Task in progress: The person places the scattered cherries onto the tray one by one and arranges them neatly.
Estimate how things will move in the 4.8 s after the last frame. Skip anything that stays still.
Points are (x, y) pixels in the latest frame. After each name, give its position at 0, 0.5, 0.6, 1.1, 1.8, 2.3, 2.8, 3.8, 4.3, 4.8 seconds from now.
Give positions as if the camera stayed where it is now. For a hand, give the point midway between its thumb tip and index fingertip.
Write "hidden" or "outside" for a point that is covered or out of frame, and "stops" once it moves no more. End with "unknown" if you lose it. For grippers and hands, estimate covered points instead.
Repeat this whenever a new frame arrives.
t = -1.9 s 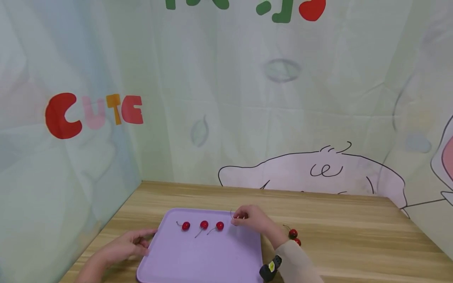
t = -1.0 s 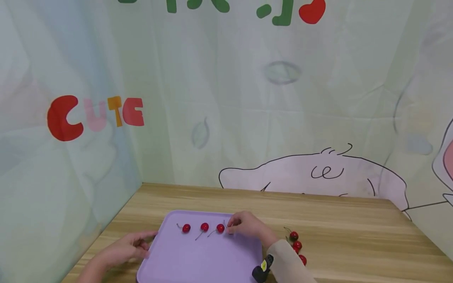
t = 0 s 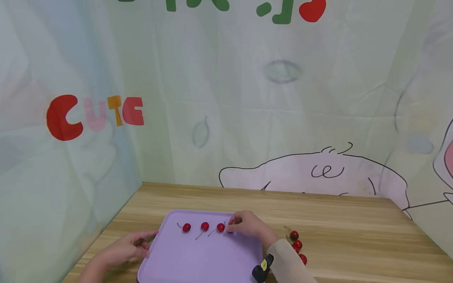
red cherry: (303, 259) (303, 259) (303, 259) (303, 259) (303, 259) (301, 257) (301, 258) (298, 258) (297, 253) (280, 229)
right hand: (220, 227) (233, 208) (240, 206) (271, 220) (290, 252) (289, 260) (289, 247) (287, 257) (286, 254) (268, 229)

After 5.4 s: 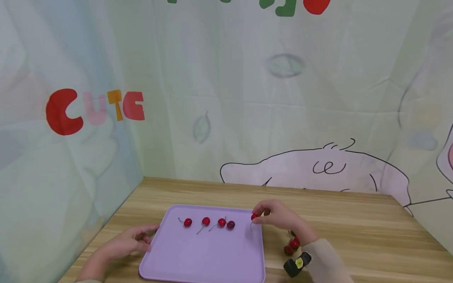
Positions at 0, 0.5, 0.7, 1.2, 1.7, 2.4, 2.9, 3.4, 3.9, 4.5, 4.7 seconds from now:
red cherry: (255, 217) (246, 221) stops
deep red cherry: (289, 250) (289, 250) (289, 250) (289, 250) (289, 250) (289, 250) (289, 250) (288, 250) (287, 248) (249, 230) (238, 228)
right hand: (243, 217) (235, 220) (234, 221) (233, 223) (234, 219) (266, 213) (276, 241) (275, 253) (273, 249) (238, 231) (227, 229)

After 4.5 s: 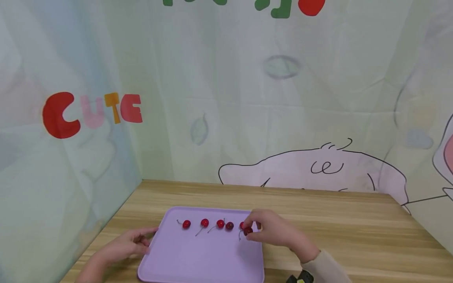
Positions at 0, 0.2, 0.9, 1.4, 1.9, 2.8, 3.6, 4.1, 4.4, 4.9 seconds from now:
deep red cherry: (248, 231) (236, 229) (200, 231) (179, 243) (176, 248) stops
right hand: (236, 232) (225, 230) (190, 232) (169, 243) (167, 248) (167, 251) (195, 222) (250, 216) (271, 223) (280, 236)

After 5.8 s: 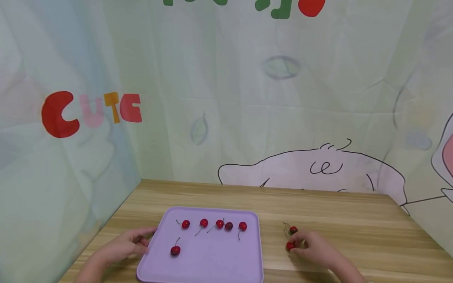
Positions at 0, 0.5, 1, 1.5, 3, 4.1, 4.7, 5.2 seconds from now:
red cherry: (290, 246) (290, 250) (286, 244) (268, 232) (195, 245) stops
right hand: (279, 248) (277, 252) (273, 244) (256, 233) (185, 246) stops

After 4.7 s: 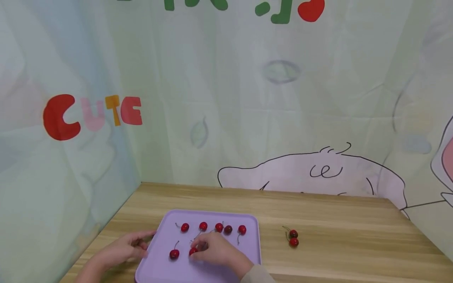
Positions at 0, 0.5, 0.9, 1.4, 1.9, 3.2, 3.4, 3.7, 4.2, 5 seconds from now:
red cherry: (294, 242) (294, 242) (294, 242) (294, 242) hidden (293, 242) (293, 242) (293, 242) (294, 246) (273, 231)
right hand: (184, 252) (184, 249) (187, 246) (202, 233) (237, 216) (283, 237) (283, 239) (283, 241) (280, 245) (260, 231)

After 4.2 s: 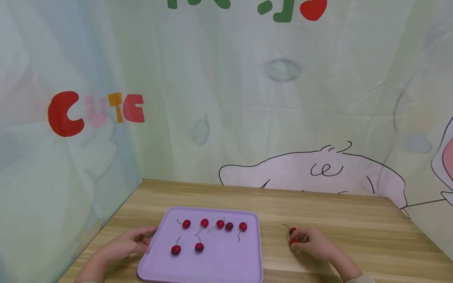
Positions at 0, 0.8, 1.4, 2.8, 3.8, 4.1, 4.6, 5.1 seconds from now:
red cherry: (294, 243) (274, 228) (241, 230) (220, 246) stops
right hand: (280, 242) (261, 228) (229, 230) (209, 247) (210, 246) (211, 246) (213, 242) (237, 219)

